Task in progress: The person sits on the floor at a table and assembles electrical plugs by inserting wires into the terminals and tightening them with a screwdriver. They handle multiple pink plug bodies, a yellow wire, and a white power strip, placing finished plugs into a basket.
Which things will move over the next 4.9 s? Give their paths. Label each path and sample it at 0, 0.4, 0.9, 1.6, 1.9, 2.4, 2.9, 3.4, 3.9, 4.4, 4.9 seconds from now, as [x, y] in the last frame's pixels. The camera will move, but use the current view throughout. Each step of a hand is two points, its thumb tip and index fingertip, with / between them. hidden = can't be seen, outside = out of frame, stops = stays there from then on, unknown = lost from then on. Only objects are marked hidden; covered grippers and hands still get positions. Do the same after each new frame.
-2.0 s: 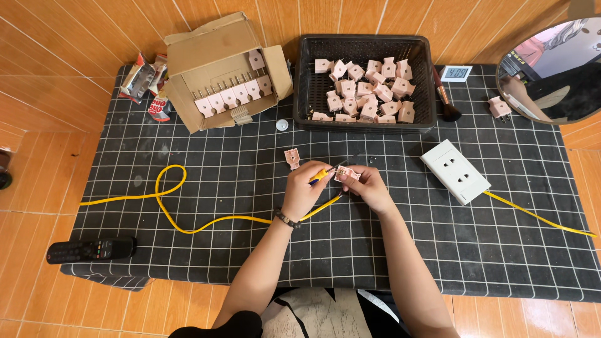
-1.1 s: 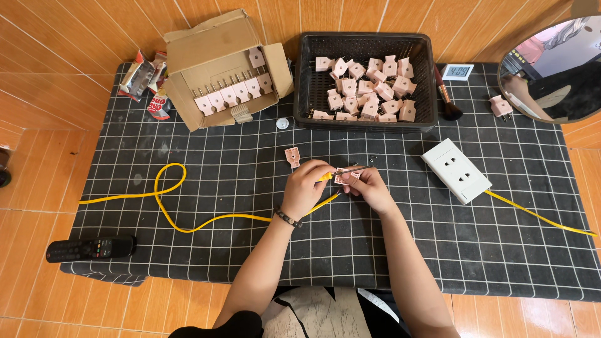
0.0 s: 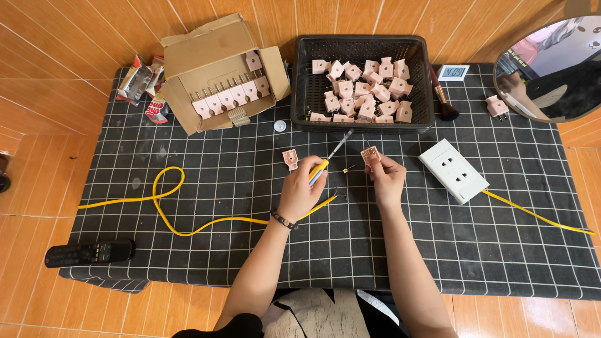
yellow-handled screwdriver: [326, 162] [327, 169] [328, 170] [323, 170] [323, 171] [327, 168] [324, 168] [330, 168] [311, 162] [315, 168] [317, 166]
pink plug body with prongs: [370, 156] [367, 156] [367, 158] [364, 159] [363, 160] [367, 158] [365, 159] [368, 159] [362, 161] [352, 164] [351, 166]
left hand: [326, 173]/[321, 162] [330, 174]/[327, 167] [329, 172]/[326, 167] [317, 162]/[317, 158] [314, 164]/[316, 159] [324, 171]/[326, 159] [318, 165]/[315, 150] [327, 169]/[331, 161] [312, 163]/[311, 155] [316, 169]/[317, 159] [319, 169]/[318, 159]
right hand: [367, 150]/[365, 145] [361, 152]/[363, 145] [359, 153]/[360, 153] [358, 159]/[361, 158] [357, 160]/[361, 158] [361, 159]/[365, 161] [359, 160]/[363, 155] [362, 158]/[365, 155] [360, 160]/[356, 157] [349, 161]/[344, 158] [348, 163]/[343, 163]

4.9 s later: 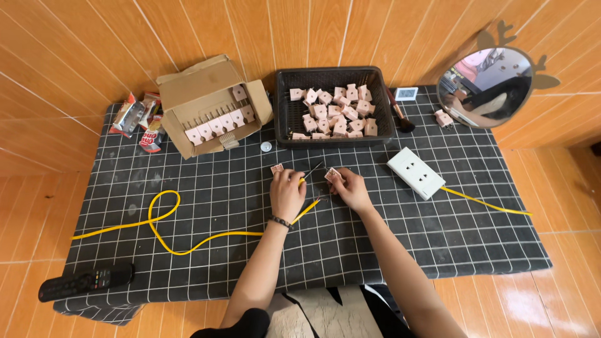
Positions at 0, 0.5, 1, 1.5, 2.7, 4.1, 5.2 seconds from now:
pink plug body with prongs: [332, 176] [330, 181] [335, 171] [333, 171] [326, 183] [345, 168] [346, 167]
left hand: [305, 181]/[304, 172] [314, 182]/[315, 178] [316, 183]/[318, 176] [320, 183]/[319, 177] [313, 180]/[318, 180] [297, 183]/[301, 171] [312, 181]/[310, 183]
right hand: [330, 173]/[326, 174] [328, 181]/[325, 181] [334, 169]/[326, 171] [333, 169]/[325, 171] [329, 180]/[319, 182] [340, 166]/[338, 165] [341, 166]/[344, 165]

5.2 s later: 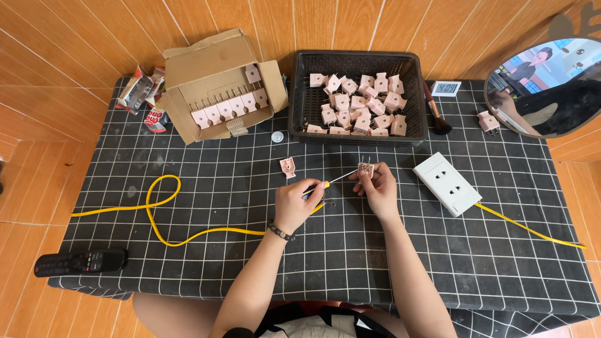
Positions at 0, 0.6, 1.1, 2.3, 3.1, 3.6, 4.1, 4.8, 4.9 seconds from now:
pink plug body with prongs: [365, 170] [364, 171] [365, 172] [369, 171] [377, 167] [373, 169] [356, 179] stops
pink plug cover half: [287, 167] [287, 167] [287, 167] [287, 167] [287, 167] [290, 170] [326, 182] [332, 185] [332, 184]
left hand: [323, 183]/[321, 186] [324, 183]/[323, 178] [324, 183]/[324, 179] [317, 181]/[315, 172] [296, 172]/[298, 167] [294, 177]/[292, 160] [333, 194]/[327, 169] [334, 198]/[332, 170] [334, 197]/[331, 171]
right hand: [359, 169]/[362, 168] [359, 176]/[364, 175] [360, 178]/[364, 175] [364, 172]/[366, 171] [380, 161]/[367, 164] [375, 161]/[363, 167] [359, 172]/[345, 173] stops

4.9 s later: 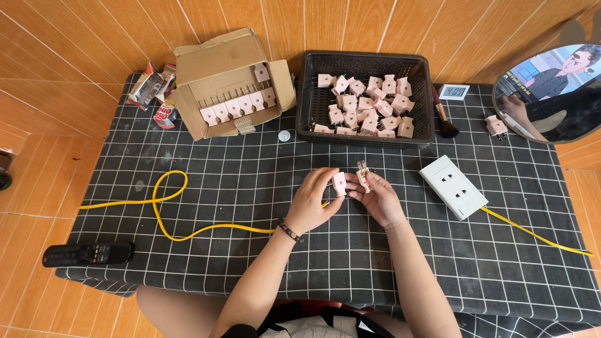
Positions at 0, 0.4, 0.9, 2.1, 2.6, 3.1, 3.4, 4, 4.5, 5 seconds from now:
pink plug body with prongs: [362, 179] [363, 179] [360, 178] [349, 185] [349, 186] [348, 185] [348, 185] [348, 185] [348, 185] [343, 188]
right hand: [368, 173]/[355, 173] [368, 173]/[357, 172] [363, 174]/[353, 175] [346, 185]/[339, 179] [344, 186]/[339, 178] [343, 188]/[339, 180] [342, 187]/[338, 179] [341, 188]/[338, 179] [341, 188]/[338, 179] [337, 193]/[334, 183]

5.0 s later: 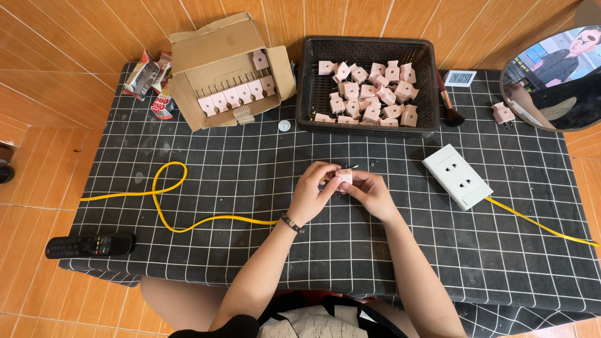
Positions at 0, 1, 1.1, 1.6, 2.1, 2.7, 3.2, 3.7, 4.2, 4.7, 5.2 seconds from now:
yellow-handled screwdriver: hidden [324, 176] [324, 176] [295, 173] stops
pink plug body with prongs: [345, 179] [386, 159] [385, 160] [357, 174] [332, 172] [334, 177] [338, 179] [342, 183] [327, 172] [332, 175] [334, 176]
pink plug cover half: [344, 178] [386, 159] [385, 160] [357, 174] [332, 172] [334, 177] [338, 179] [342, 183] [327, 172] [332, 175] [334, 176]
tiny metal nut: [373, 163] [373, 163] [373, 163] [373, 163] [373, 163] [373, 163] [373, 163] [373, 163] [373, 163] [349, 177] [351, 176]
left hand: [339, 178]/[339, 167] [325, 178]/[327, 172] [323, 179]/[325, 173] [334, 174]/[335, 169] [331, 167]/[327, 163] [334, 170]/[331, 167] [341, 175]/[334, 169] [341, 175]/[339, 172] [324, 162]/[325, 160] [329, 165]/[329, 163] [331, 167]/[332, 164]
right hand: [339, 184]/[335, 174] [387, 154]/[377, 158] [385, 155]/[376, 159] [355, 175]/[351, 169] [376, 162]/[382, 153] [363, 168]/[364, 166] [341, 183]/[343, 179] [339, 183]/[341, 171] [367, 169]/[368, 163] [357, 175]/[359, 171] [356, 170]/[358, 170]

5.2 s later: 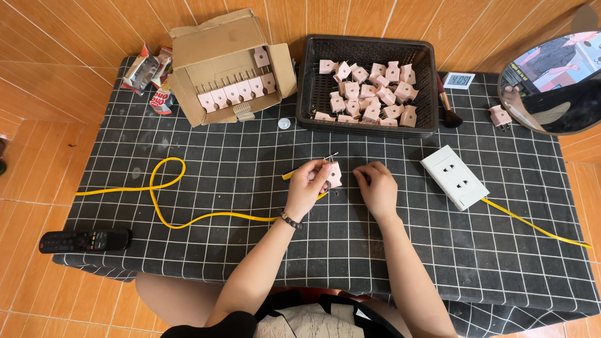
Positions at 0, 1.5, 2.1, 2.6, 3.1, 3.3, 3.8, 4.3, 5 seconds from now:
yellow-handled screwdriver: [290, 175] [290, 175] [290, 175] [316, 162] [328, 166] [327, 167] [329, 174] [333, 177] [335, 174]
pink plug body with prongs: [332, 175] [341, 181] [351, 172] [377, 159] [383, 158] [382, 158] [382, 157] [379, 158] [377, 159]
pink plug cover half: [332, 175] [341, 181] [351, 172] [377, 159] [383, 158] [382, 158] [382, 157] [379, 158] [375, 159]
left hand: [330, 165]/[331, 163] [341, 173]/[339, 168] [328, 166]/[326, 162] [304, 171]/[312, 159] [325, 169]/[322, 161] [323, 168]/[323, 165] [332, 176]/[332, 168] [336, 180]/[338, 174] [334, 176]/[331, 178]
right hand: [354, 169]/[357, 169] [338, 186]/[335, 176] [345, 179]/[345, 170] [371, 162]/[370, 157] [376, 159]/[378, 155] [376, 159]/[379, 156] [374, 161]/[377, 156] [370, 162]/[375, 158] [365, 164]/[377, 160]

